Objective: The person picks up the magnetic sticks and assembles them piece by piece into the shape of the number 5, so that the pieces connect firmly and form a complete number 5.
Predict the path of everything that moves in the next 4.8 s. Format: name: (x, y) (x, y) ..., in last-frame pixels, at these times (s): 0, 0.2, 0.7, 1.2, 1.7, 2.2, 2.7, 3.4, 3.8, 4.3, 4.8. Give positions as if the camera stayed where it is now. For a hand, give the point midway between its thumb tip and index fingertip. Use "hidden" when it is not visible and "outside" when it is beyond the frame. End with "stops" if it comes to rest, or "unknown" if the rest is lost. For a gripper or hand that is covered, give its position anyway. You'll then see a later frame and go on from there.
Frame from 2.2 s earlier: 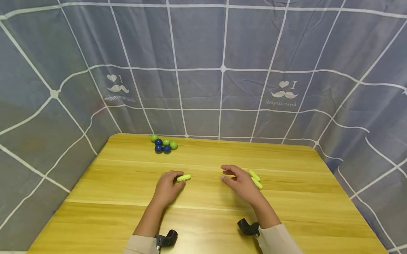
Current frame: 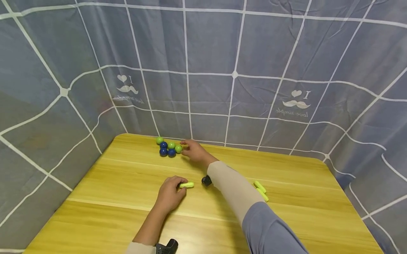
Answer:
lime-yellow magnetic stick: (187, 185) (187, 185) (187, 185) (187, 184) (188, 185) (191, 185) (198, 187) (205, 191) (206, 192) stops
green magnetic ball: (179, 149) (179, 148) (184, 150) (193, 156) (211, 169) (223, 184) (230, 193) (221, 194) stops
left hand: (184, 186) (184, 186) (183, 186) (184, 186) (184, 186) (188, 187) (195, 189) (202, 192) (202, 193) (204, 194) (202, 191)
right hand: (178, 148) (176, 148) (178, 151) (187, 157) (207, 166) (219, 183) (226, 190) (217, 193) stops

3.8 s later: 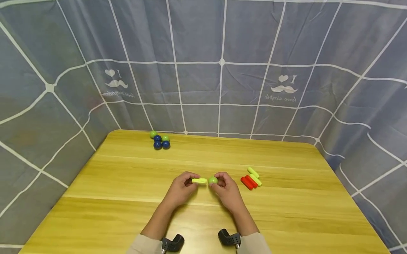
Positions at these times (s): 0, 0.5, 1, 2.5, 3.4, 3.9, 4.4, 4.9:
blue magnetic ball: (166, 145) (166, 145) (166, 145) (167, 144) (170, 149) (171, 154) (171, 162) (173, 167)
left hand: (196, 182) (198, 183) (196, 180) (165, 143) (172, 149) (173, 153) (172, 160) (174, 165)

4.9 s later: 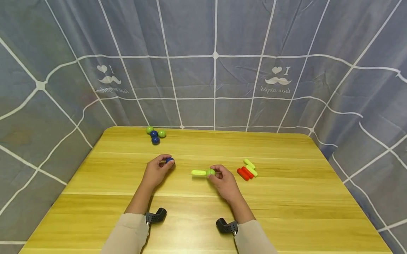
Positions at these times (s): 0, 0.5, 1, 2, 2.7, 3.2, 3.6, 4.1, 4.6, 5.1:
blue magnetic ball: (170, 162) (174, 167) (182, 174) stops
left hand: (170, 159) (174, 166) (183, 174) stops

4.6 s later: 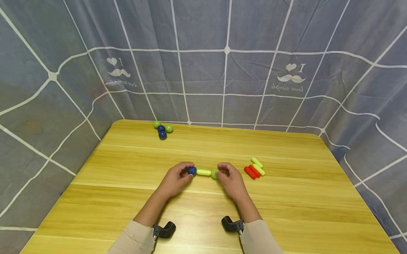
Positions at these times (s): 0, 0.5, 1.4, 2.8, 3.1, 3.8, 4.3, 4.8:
red magnetic stick: (250, 173) (250, 173) hidden (243, 172) (243, 172) (242, 173) (239, 174) (237, 175)
right hand: (214, 170) (215, 170) (241, 165) (240, 169) (240, 169) (237, 173) (234, 175) (234, 176)

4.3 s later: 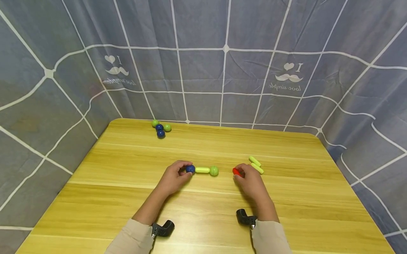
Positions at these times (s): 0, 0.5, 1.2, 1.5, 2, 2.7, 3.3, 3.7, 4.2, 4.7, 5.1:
red magnetic stick: (237, 173) (236, 174) (233, 167) (226, 168) (208, 174) (197, 181) stops
right hand: (233, 173) (233, 174) (231, 167) (224, 166) (206, 173) (196, 180) stops

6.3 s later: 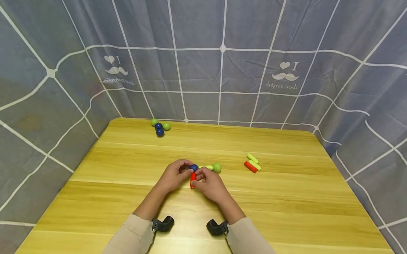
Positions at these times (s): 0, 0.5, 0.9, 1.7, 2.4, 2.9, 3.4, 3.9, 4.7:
left hand: (190, 169) (191, 169) (192, 168) (191, 168) (191, 168) (191, 167) (191, 168) (191, 167) (169, 150)
right hand: (191, 180) (191, 180) (192, 180) (194, 178) (214, 162) (210, 168) (207, 172) stops

